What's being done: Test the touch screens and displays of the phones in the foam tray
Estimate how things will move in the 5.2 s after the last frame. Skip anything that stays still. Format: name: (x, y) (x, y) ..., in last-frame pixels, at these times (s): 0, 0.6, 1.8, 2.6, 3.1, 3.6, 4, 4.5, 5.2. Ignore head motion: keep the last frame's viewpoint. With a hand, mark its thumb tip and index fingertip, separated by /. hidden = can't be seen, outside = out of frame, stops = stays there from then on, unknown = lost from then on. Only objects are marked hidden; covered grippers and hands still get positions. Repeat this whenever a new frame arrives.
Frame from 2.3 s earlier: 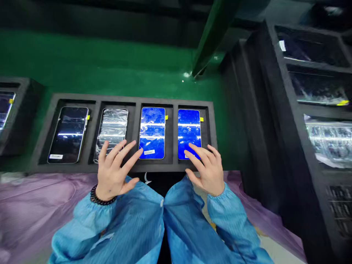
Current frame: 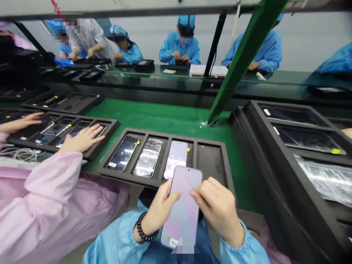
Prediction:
smartphone with protective film: (182, 208) (177, 219) (188, 222) (188, 223) (186, 228) (187, 217) (187, 218) (189, 221) (191, 224)
left hand: (184, 188)/(186, 182) (175, 202)/(176, 192) (189, 207)/(194, 200) (190, 210)/(194, 202) (190, 201)/(192, 194) (185, 198)/(187, 188) (185, 199)/(191, 190) (185, 198)/(192, 191) (185, 201)/(190, 195)
right hand: (192, 191)/(198, 204) (197, 198)/(202, 207) (193, 208)/(196, 221) (190, 181)/(191, 193) (192, 176)/(186, 185) (190, 179)/(181, 180) (187, 174)/(179, 177) (187, 173)/(180, 176) (204, 180)/(198, 189)

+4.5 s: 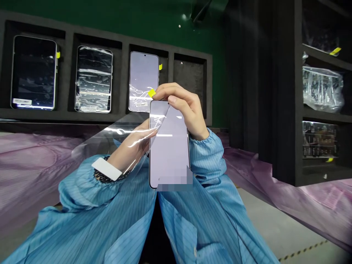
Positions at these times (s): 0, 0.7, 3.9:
smartphone with protective film: (169, 144) (170, 147) (196, 90)
smartphone with protective film: (144, 80) (144, 80) (146, 86)
left hand: (163, 124)/(172, 117) (163, 128)/(170, 122) (157, 87)/(151, 68)
right hand: (164, 93)/(153, 100) (191, 96)/(181, 111) (207, 107)/(202, 121)

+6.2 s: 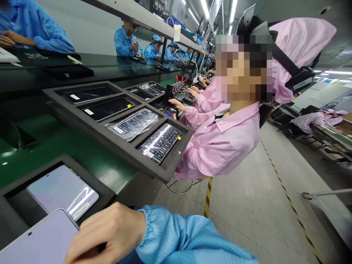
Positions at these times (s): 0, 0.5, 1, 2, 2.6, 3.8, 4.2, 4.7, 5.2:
smartphone with protective film: (41, 243) (92, 252) (91, 253) (89, 231) (95, 227) outside stops
right hand: outside outside outside outside/(33, 235) (4, 229)/(22, 237) (88, 200)/(82, 217) (78, 217)/(63, 216) (75, 222)/(61, 216) (74, 223)/(60, 217)

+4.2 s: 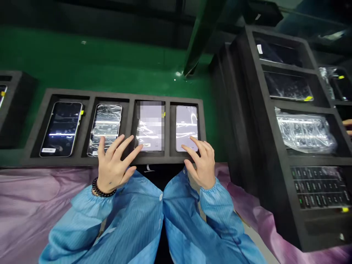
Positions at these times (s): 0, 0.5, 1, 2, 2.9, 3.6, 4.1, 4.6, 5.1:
black four-slot foam tray: (125, 129) (125, 129) (125, 129) (125, 129) (125, 129) (125, 129) (125, 129) (142, 128) (151, 130)
left hand: (136, 167)/(142, 145) (138, 167)/(143, 143) (140, 166)/(143, 143) (140, 167)/(144, 144) (137, 134)/(143, 114) (151, 132)/(158, 118) (96, 111)/(95, 96) (63, 131)/(49, 120) (106, 141)/(71, 125)
right hand: (186, 157)/(181, 147) (185, 160)/(180, 146) (184, 160)/(180, 146) (185, 159)/(181, 145) (201, 133)/(196, 125) (201, 131)/(194, 126) (198, 144)/(193, 131) (193, 134)/(188, 120) (149, 132)/(141, 129)

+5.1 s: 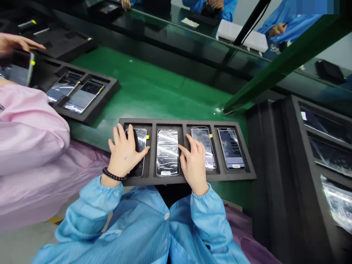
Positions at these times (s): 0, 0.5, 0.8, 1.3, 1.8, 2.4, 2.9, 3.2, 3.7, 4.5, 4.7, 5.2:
left hand: (146, 146)/(128, 125) (145, 144)/(134, 124) (129, 160)/(132, 142) (119, 155)/(128, 142) (129, 142)/(135, 131) (129, 146)/(135, 134) (120, 147)/(127, 136) (123, 140)/(129, 132) (129, 140)/(135, 130) (112, 154)/(124, 144) (120, 153)/(129, 143) (138, 142)/(144, 132)
right hand: (184, 152)/(177, 146) (186, 154)/(173, 149) (175, 157)/(169, 147) (172, 155)/(170, 142) (171, 143)/(169, 136) (170, 145)/(168, 136) (170, 142)/(167, 134) (163, 141)/(157, 135) (172, 141)/(165, 134) (170, 151)/(160, 143) (167, 152)/(157, 146) (172, 154)/(162, 151)

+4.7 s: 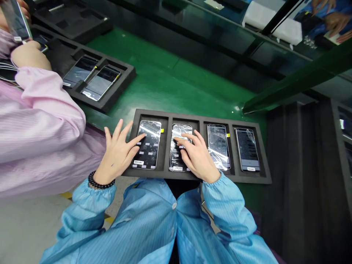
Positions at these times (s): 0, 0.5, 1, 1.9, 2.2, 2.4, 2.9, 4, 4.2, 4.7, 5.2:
left hand: (137, 145)/(144, 135) (154, 136)/(159, 126) (133, 151)/(141, 141) (136, 160)/(147, 145) (126, 165)/(140, 151) (124, 165)/(138, 152) (130, 167)/(142, 155) (124, 184)/(137, 168) (125, 179)/(136, 168) (127, 178)/(145, 161) (132, 164)/(146, 150)
right hand: (183, 149)/(174, 142) (189, 152)/(178, 148) (187, 156)/(179, 155) (193, 165)/(186, 166) (185, 165)/(177, 165) (193, 159)/(187, 157) (183, 162)/(175, 159) (182, 177)/(171, 174) (185, 173)/(173, 171) (168, 180)/(157, 176) (180, 171)/(172, 169)

